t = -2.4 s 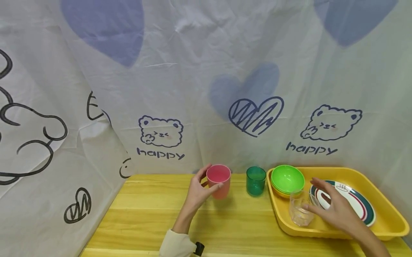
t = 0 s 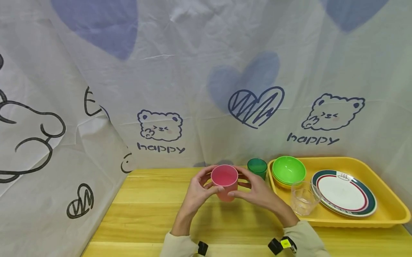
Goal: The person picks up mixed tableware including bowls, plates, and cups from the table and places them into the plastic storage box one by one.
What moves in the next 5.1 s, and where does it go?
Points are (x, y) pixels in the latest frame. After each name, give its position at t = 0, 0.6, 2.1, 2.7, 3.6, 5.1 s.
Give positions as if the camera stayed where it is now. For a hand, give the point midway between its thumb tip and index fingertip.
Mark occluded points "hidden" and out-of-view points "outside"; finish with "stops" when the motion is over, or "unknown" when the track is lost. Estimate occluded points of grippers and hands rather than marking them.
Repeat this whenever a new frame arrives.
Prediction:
pink plastic cup: (225, 182) (236, 182) (313, 181) (311, 186) stops
translucent green cup: (257, 171) (257, 171) (257, 172) (248, 174) (232, 176) (244, 182)
left hand: (218, 174) (222, 171) (253, 166) (245, 166) (228, 167) (237, 174)
right hand: (227, 177) (234, 175) (309, 175) (307, 179) (304, 175) (258, 171)

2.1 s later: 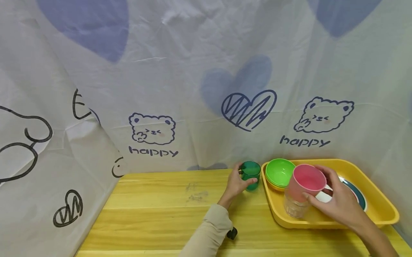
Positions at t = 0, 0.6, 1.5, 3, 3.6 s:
pink plastic cup: (306, 183) (304, 188) stops
translucent green cup: (250, 175) (242, 176) (225, 179) (238, 185) (247, 187)
left hand: (247, 169) (238, 169) (221, 170) (230, 177) (239, 179)
right hand: (302, 177) (300, 181) (296, 177) (251, 174) (245, 180)

